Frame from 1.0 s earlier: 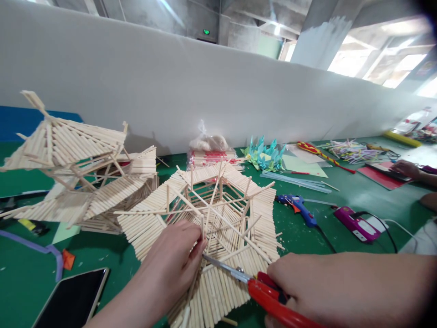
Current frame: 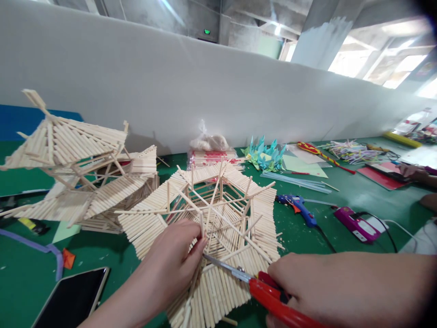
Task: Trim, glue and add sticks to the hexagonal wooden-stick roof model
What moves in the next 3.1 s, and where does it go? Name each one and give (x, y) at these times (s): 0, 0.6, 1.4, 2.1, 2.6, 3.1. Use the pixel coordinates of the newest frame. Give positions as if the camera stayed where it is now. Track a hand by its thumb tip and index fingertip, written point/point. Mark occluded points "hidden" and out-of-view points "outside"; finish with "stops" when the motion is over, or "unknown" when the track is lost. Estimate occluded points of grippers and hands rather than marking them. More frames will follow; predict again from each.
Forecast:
left hand: (206, 237)/(196, 257) (206, 235)/(199, 254) (206, 235)/(202, 251) stops
right hand: (284, 325)/(282, 314) (284, 325)/(284, 317) (284, 317)/(283, 311) (285, 308)/(283, 300) (287, 316)/(285, 307) (291, 314)/(285, 307)

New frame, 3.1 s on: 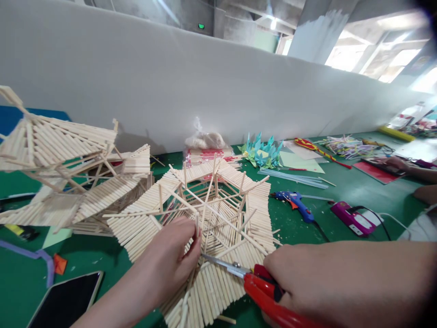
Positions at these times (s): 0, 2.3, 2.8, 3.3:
red-handled scissors: (256, 281) hidden hidden (244, 270)
hexagonal wooden-stick roof model: (203, 229) (193, 231) (193, 231) (190, 233)
left hand: (203, 235)/(197, 254) (183, 283)/(185, 291) (184, 283)/(184, 292) (183, 282)/(186, 285)

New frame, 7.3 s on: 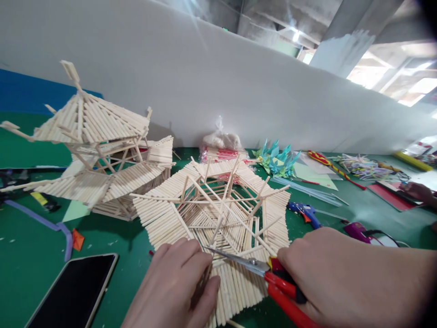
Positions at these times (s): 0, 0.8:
right hand: (291, 295)/(302, 303) (277, 325)/(299, 326)

